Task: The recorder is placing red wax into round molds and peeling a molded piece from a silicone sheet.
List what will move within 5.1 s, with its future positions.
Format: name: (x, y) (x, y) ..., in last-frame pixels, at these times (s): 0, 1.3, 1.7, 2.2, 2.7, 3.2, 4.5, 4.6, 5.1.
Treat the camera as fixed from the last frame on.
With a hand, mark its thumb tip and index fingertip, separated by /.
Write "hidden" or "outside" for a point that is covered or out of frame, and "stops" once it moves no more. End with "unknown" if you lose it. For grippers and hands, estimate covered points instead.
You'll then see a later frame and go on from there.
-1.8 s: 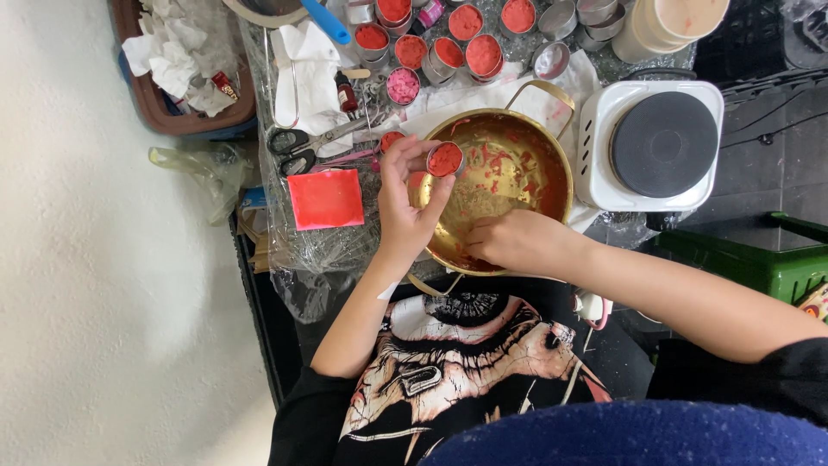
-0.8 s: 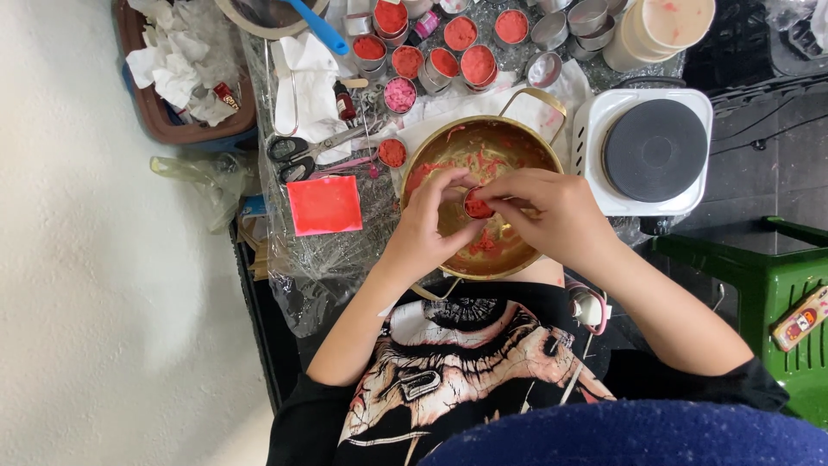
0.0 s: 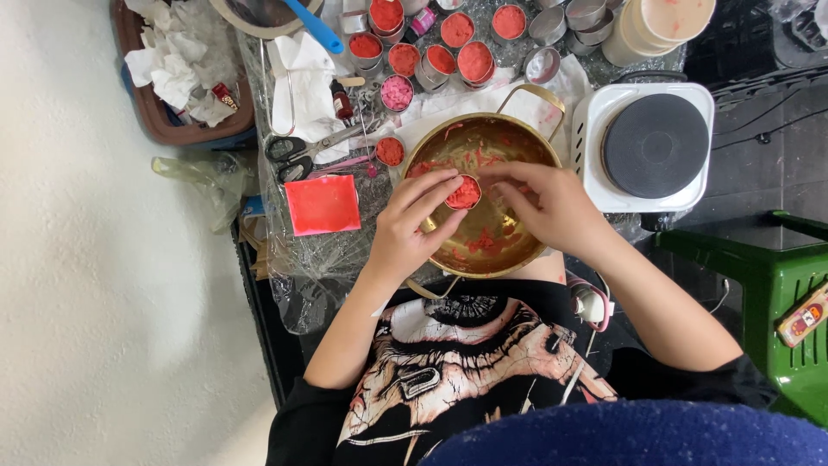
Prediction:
round metal tin of red wax: (462, 193) (481, 213) (475, 201) (470, 199) (475, 208) (481, 214) (490, 224) stops
left hand: (462, 211)/(457, 179) (482, 230)/(465, 176) (484, 230)/(453, 168) (467, 217)/(466, 173) (470, 228)/(473, 184) (475, 233)/(478, 193) (481, 244)/(481, 204) stops
right hand: (501, 188)/(485, 170) (478, 208)/(472, 199) (479, 202)/(466, 181) (482, 192)/(469, 170) (480, 208)/(473, 172) (474, 222)/(466, 181) (480, 232)/(465, 193) (486, 225)/(467, 191) (485, 227)/(462, 191)

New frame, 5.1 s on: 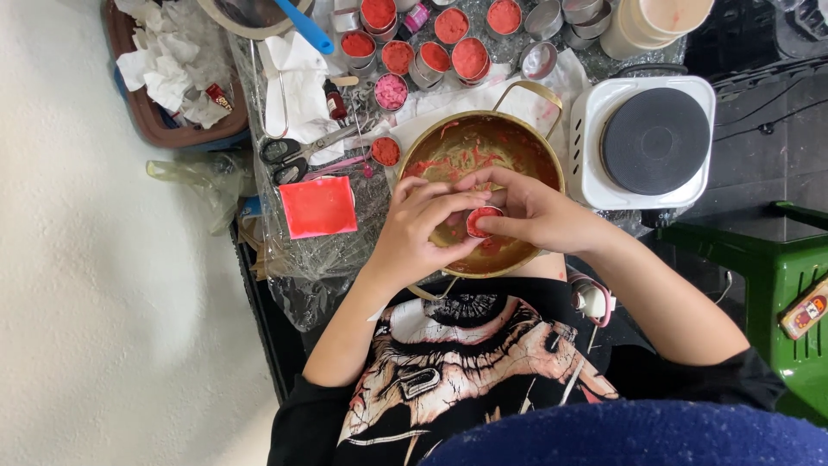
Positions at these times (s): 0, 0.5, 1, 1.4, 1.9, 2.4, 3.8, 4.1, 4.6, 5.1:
round metal tin of red wax: (485, 221) (483, 220) (445, 198) (445, 198) (457, 211) (459, 207) (513, 44) stops
left hand: (477, 240)/(477, 203) (478, 240)/(478, 200) (443, 215)/(425, 159) (432, 210)/(437, 168) (460, 233)/(448, 176) (464, 227)/(454, 187) (448, 214)/(451, 202) (476, 208)/(464, 167) (491, 227)/(482, 172) (408, 217)/(392, 179)
right hand: (481, 224)/(458, 188) (487, 210)/(468, 186) (489, 203)/(486, 192) (494, 203)/(477, 185) (482, 213)/(485, 202) (482, 217)/(478, 182) (514, 56)/(510, 6) (491, 172)/(468, 148) (509, 181)/(472, 169) (502, 214)/(471, 192)

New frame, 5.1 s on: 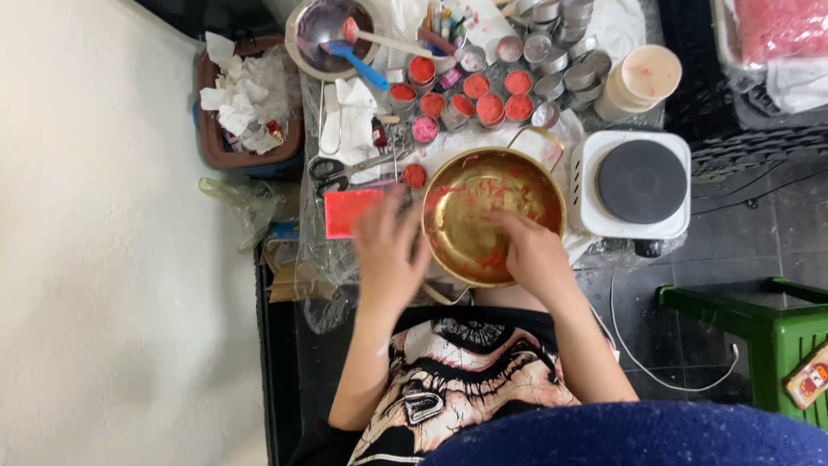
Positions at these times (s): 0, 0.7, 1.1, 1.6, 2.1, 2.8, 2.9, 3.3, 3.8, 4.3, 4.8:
pink silicone mold sheet: (352, 214) (361, 213) (365, 217) (394, 219) (359, 207) (336, 211) (358, 206) (437, 195) (460, 214) (467, 216) (466, 224)
white paper cup: hidden hidden (393, 221) (427, 217) (468, 211) (378, 222) stops
left hand: (429, 236)/(420, 200) (389, 228)/(320, 179) (394, 236)/(325, 185) (418, 250)/(348, 179) (386, 225)/(319, 176) (374, 228)/(285, 191) (392, 224)/(309, 183) (470, 237)/(399, 168) (442, 225)/(440, 203) (431, 220)/(440, 212) (433, 225)/(440, 216)
right hand: (510, 238)/(484, 216) (494, 239)/(498, 221) (489, 241)/(489, 226) (424, 248)/(423, 188) (454, 244)/(479, 181) (381, 243)/(379, 188) (397, 239)/(390, 177) (475, 202)/(466, 183) (479, 219)/(474, 197) stops

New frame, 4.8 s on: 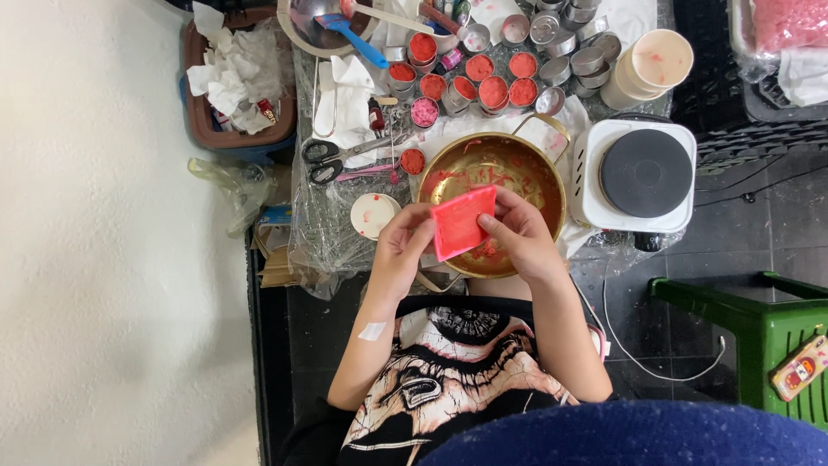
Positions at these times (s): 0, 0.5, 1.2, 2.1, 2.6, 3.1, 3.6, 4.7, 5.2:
pink silicone mold sheet: (463, 223) (469, 226) (459, 222) (446, 238) (451, 235) (448, 228) (456, 231) (443, 237) (441, 239)
left hand: (429, 224)/(437, 214) (441, 234)/(447, 236) (447, 232)/(450, 215) (454, 239)/(451, 228) (438, 231)/(432, 219) (432, 231)/(429, 222) (442, 235)/(440, 222) (449, 240)/(437, 227) (448, 248)/(433, 242)
right hand: (482, 218)/(475, 191) (481, 217)/(472, 184) (480, 228)/(473, 202) (468, 243)/(471, 231) (500, 227)/(500, 222) (497, 223)/(509, 213) (487, 237)/(485, 218) (481, 241)/(484, 231) (479, 248)/(490, 238)

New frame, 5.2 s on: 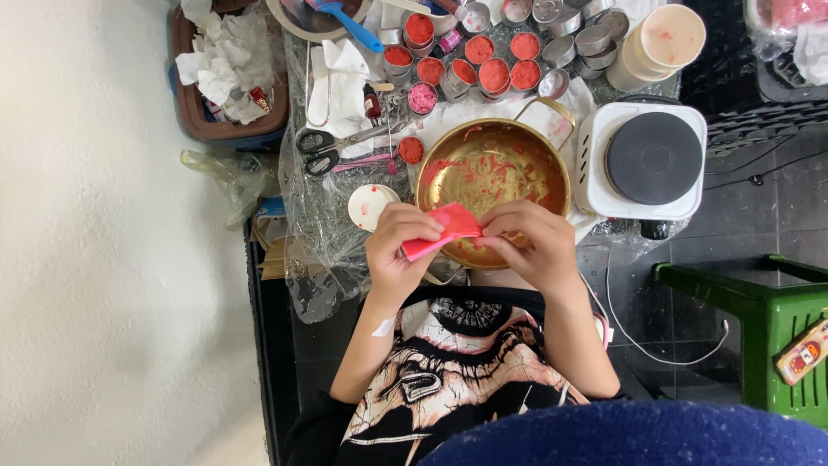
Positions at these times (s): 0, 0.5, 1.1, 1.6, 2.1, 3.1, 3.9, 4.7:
pink silicone mold sheet: (442, 229) (452, 219) (448, 211) (447, 213) (449, 212) (453, 217) (466, 204) (469, 207)
left hand: (450, 238)/(435, 233) (462, 236)/(443, 217) (448, 232)/(436, 198) (461, 243)/(445, 203) (463, 241)/(447, 201) (454, 235)/(448, 211) (458, 226)/(461, 199) (457, 229)/(466, 199)
right hand: (482, 238)/(493, 227) (498, 229)/(498, 203) (486, 224)/(491, 193) (488, 234)/(481, 220) (489, 221)/(488, 211) (561, 165)/(557, 160) (486, 198)/(496, 189) (486, 195)/(486, 192)

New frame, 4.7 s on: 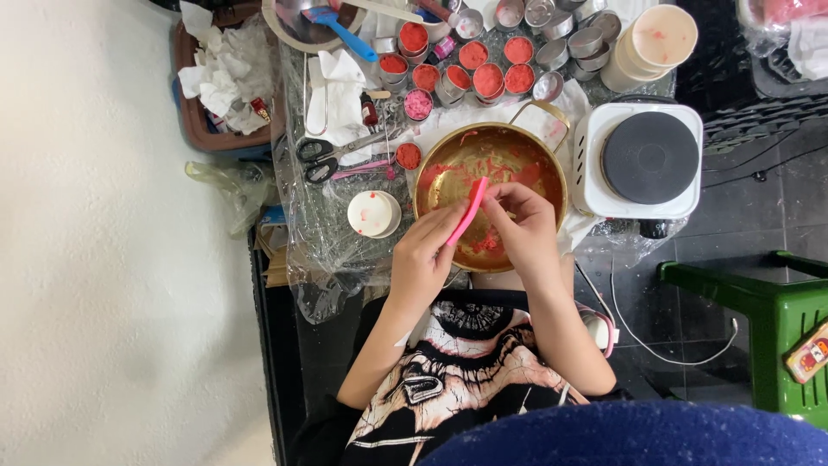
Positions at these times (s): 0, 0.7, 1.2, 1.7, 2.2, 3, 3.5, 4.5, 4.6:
pink silicone mold sheet: (467, 212) (456, 206) (446, 204) (454, 210) (441, 206) (444, 203) (441, 200) (449, 207) (450, 209)
left hand: (456, 234)/(463, 204) (445, 230)/(450, 198) (432, 221)/(430, 195) (447, 230)/(445, 203) (426, 221)/(428, 197) (428, 222)/(430, 196) (426, 222)/(424, 194) (424, 223)/(430, 188) (453, 243)/(432, 187)
right hand: (484, 200)/(484, 197) (486, 209)/(484, 206) (505, 213)/(499, 201) (467, 211)/(472, 199) (466, 233)/(472, 222) (458, 226)/(457, 212) (461, 216)/(468, 188) (471, 221)/(480, 212) (471, 207)/(482, 198)

